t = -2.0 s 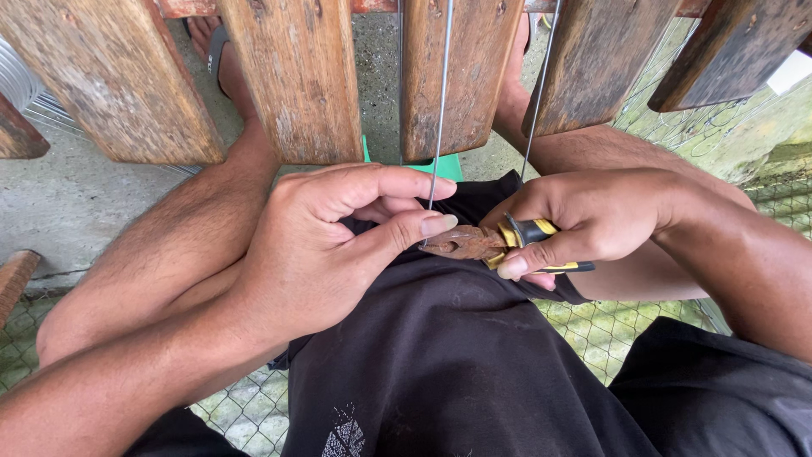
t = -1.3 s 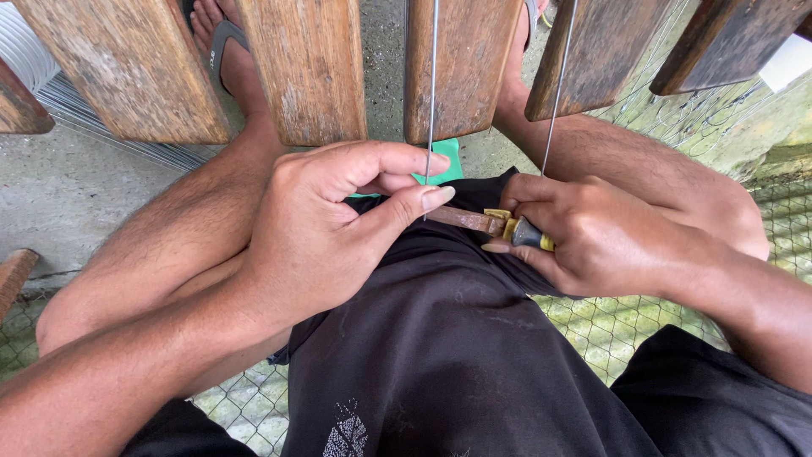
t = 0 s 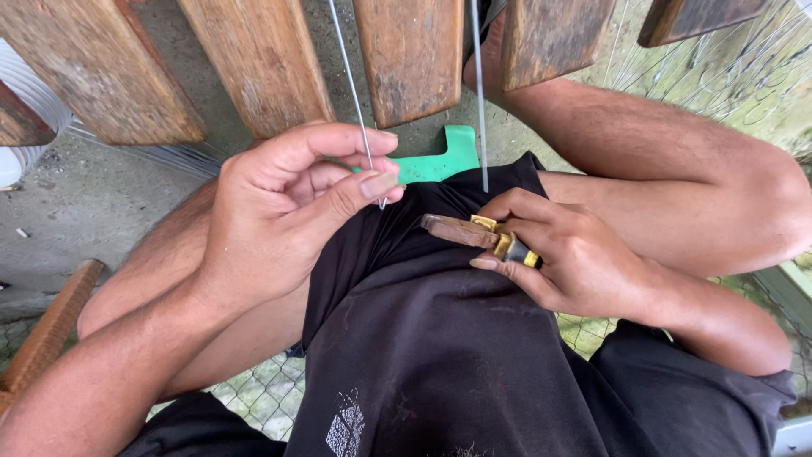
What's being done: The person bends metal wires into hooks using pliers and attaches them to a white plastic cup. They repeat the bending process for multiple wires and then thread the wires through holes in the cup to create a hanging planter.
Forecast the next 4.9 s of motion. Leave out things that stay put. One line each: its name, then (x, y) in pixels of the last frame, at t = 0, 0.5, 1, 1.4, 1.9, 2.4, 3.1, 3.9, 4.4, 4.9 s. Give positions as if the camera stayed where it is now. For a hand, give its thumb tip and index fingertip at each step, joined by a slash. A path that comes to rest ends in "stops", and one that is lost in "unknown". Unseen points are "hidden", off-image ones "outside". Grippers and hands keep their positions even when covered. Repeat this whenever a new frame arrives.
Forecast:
rusty pliers with yellow-black handles: (490, 237) (534, 229) (530, 193) (596, 127) (421, 250) (406, 237) (402, 232) (423, 220) (463, 212) (479, 216)
thin metal wire: (357, 102) (392, 96) (415, 79) (389, 73) (396, 97) (395, 96) (387, 105) (387, 108) (387, 105) (401, 98)
left hand: (372, 183)/(383, 143) (396, 184)/(416, 131) (421, 172)/(432, 114) (395, 153)/(411, 104) (398, 169)/(419, 139) (388, 176)/(418, 174) (386, 183)/(416, 181) (392, 176)/(416, 147) (403, 173)/(415, 144) (408, 177)/(430, 141)
right hand: (488, 269)/(482, 236) (504, 247)/(505, 243) (507, 205)/(503, 206) (543, 138)/(542, 131) (431, 286)/(421, 292) (417, 277)/(400, 277) (410, 274)/(396, 272) (405, 256)/(410, 246) (433, 243)/(441, 230) (462, 250)/(454, 226)

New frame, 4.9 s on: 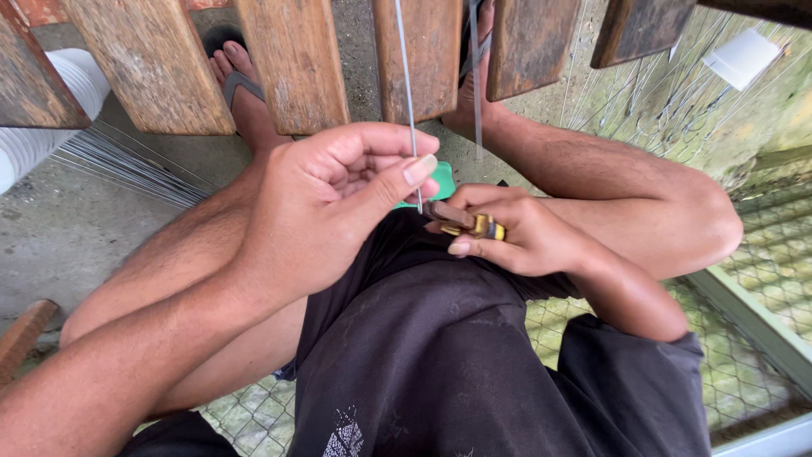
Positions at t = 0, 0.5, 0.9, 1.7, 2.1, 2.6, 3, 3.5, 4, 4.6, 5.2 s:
rusty pliers with yellow-black handles: (468, 222) (506, 213) (517, 205) (513, 203) (492, 201) (486, 208) (483, 208) (509, 215) (503, 99) (461, 71) (493, 60)
thin metal wire: (409, 102) (404, 89) (413, 74) (415, 76) (388, 71) (378, 76) (379, 76) (387, 101) outside outside outside
left hand: (415, 167)/(431, 140) (434, 178)/(446, 144) (439, 186)/(454, 154) (438, 188)/(457, 160) (421, 191)/(430, 156) (405, 189)/(414, 164) (406, 179)/(410, 155) (395, 170)/(404, 136) (388, 106)/(394, 75) (346, 51)/(352, 2) (320, 52)/(322, 4)
right hand: (454, 253)/(445, 233) (505, 253)/(505, 228) (519, 244)/(505, 226) (517, 244)/(486, 227) (509, 237)/(494, 224) (489, 248)/(492, 225) (497, 227)/(506, 203) (504, 240)/(509, 213) (449, 94)/(470, 84) (402, 79)/(408, 56) (426, 91)/(437, 65)

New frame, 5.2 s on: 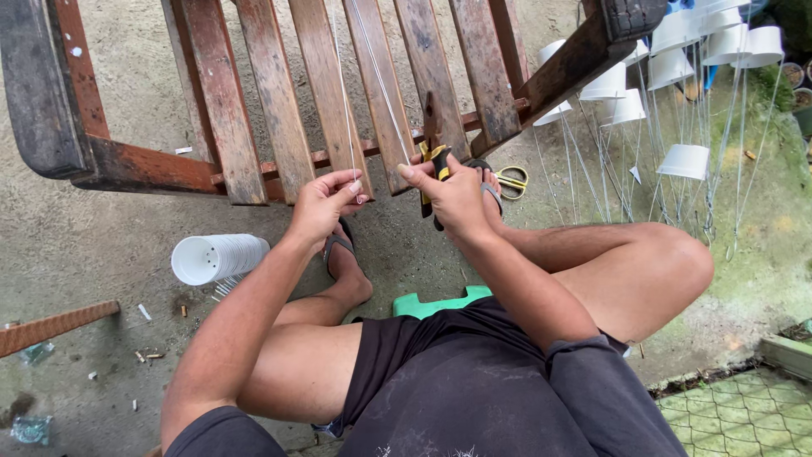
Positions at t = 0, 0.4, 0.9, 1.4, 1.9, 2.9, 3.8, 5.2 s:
rusty pliers with yellow-black handles: (433, 152) (416, 157) (434, 161) (453, 167) (462, 156) (456, 166) (423, 169) (448, 180)
thin metal wire: (345, 95) (358, 108) hidden hidden hidden (381, 136) (347, 154) hidden
thin metal wire: (383, 86) (370, 103) (389, 126) (394, 111) (406, 112) (396, 107) (383, 128) (397, 125)
left hand: (363, 175)/(366, 163) (354, 183)/(351, 172) (404, 168)/(419, 164) (417, 168)/(428, 168) (410, 232)/(405, 226) (396, 211)/(412, 212) (353, 207)/(358, 211) (404, 201)/(416, 198)
right hand: (402, 167)/(412, 163) (389, 168)/(395, 171) (417, 178)/(419, 182) (435, 191)/(439, 198) (452, 183)/(455, 187) (447, 186)/(449, 191) (414, 188)/(413, 193) (438, 203)/(443, 210)

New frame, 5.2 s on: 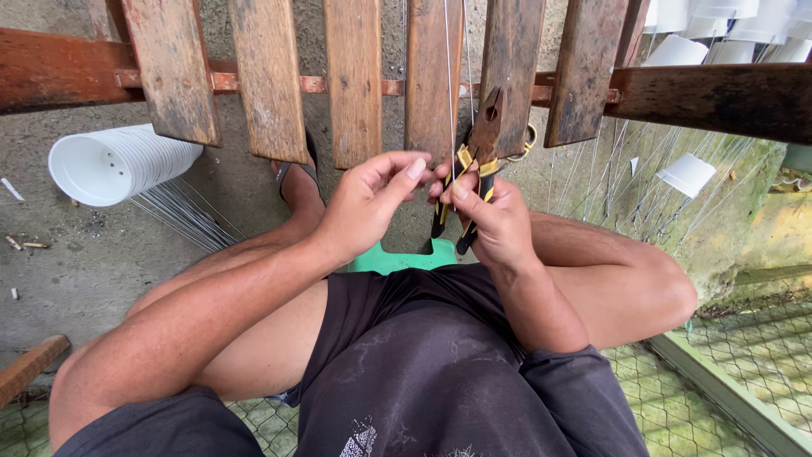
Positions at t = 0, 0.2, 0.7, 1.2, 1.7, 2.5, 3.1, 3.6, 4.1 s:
rusty pliers with yellow-black handles: (476, 163) (471, 172) (509, 199) (523, 198) (497, 189) (500, 173) (485, 175) stops
thin metal wire: hidden hidden hidden hidden (401, 130) (355, 63) (334, 76) (337, 86) (352, 162)
thin metal wire: (468, 63) (468, 63) (468, 63) (473, 131) (469, 124) (469, 73) (446, 91) (453, 102) (455, 92)
thin metal wire: (450, 91) (447, 95) (444, 139) (445, 130) (408, 143) stops
left hand: (414, 174)/(426, 167) (425, 166)/(441, 158) (443, 186)/(453, 183) (448, 217)/(458, 209) (396, 203)/(396, 197) (343, 180)/(353, 167) (327, 160)/(336, 157) (325, 156)/(339, 153) (361, 182)/(370, 174)
right hand: (457, 190)/(457, 198) (454, 204)/(452, 210) (481, 232)/(478, 228) (483, 219)/(499, 205) (470, 204)/(474, 209) (470, 178)/(469, 177) (456, 161)/(456, 161) (463, 159)/(460, 162) (463, 162)/(458, 165)

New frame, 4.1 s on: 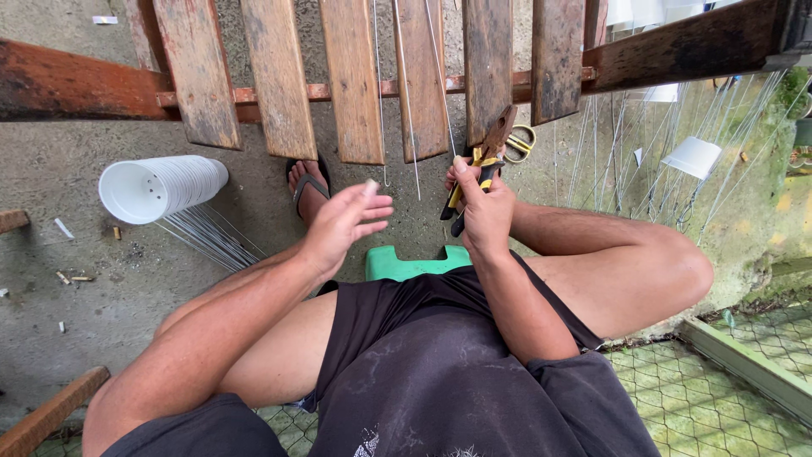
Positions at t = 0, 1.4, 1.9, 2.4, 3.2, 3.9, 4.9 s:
rusty pliers with yellow-black handles: (486, 163) (499, 190) (490, 244) (473, 235) (471, 231) (473, 233) (467, 239)
thin metal wire: (440, 79) (415, 147) stops
thin metal wire: (407, 102) (407, 102) (407, 102) (363, 112) (356, 119) stops
left hand: (369, 183)/(377, 179) (373, 214)/(380, 216) (390, 192)/(404, 182) (406, 196)/(415, 184) (407, 199)/(414, 186) (409, 199)/(417, 186) (407, 204)/(413, 192)
right hand: (459, 151)/(456, 156) (473, 185)/(472, 181) (502, 259)/(486, 236) (496, 247)/(474, 219) (488, 240)/(460, 213) (491, 242)/(469, 217) (490, 245)/(483, 221)

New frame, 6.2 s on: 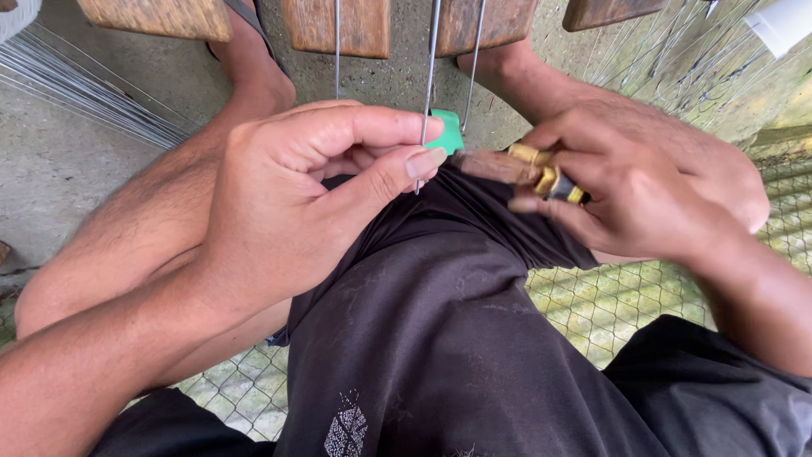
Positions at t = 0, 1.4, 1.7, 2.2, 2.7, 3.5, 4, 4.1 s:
rusty pliers with yellow-black handles: (530, 171) (503, 201) (501, 199) (492, 199) (490, 200) (498, 200) (470, 205) (465, 206)
thin metal wire: (428, 94) (432, 79) (428, 77) (430, 78) (426, 79) (369, 79) (344, 75) (346, 77)
left hand: (415, 157)/(427, 124) (416, 170)/(422, 145) (411, 167)/(420, 144) (413, 163)/(420, 146) (415, 160)/(422, 143) (366, 162)/(378, 139) (354, 166)/(366, 148) (357, 167)/(368, 148)
right hand: (526, 211)/(524, 188) (520, 226)/(555, 240) (518, 224)/(559, 236) (511, 234)/(529, 237) (517, 230)/(517, 205) (493, 239)/(494, 206) (486, 237)/(487, 207) (477, 240)/(482, 212)

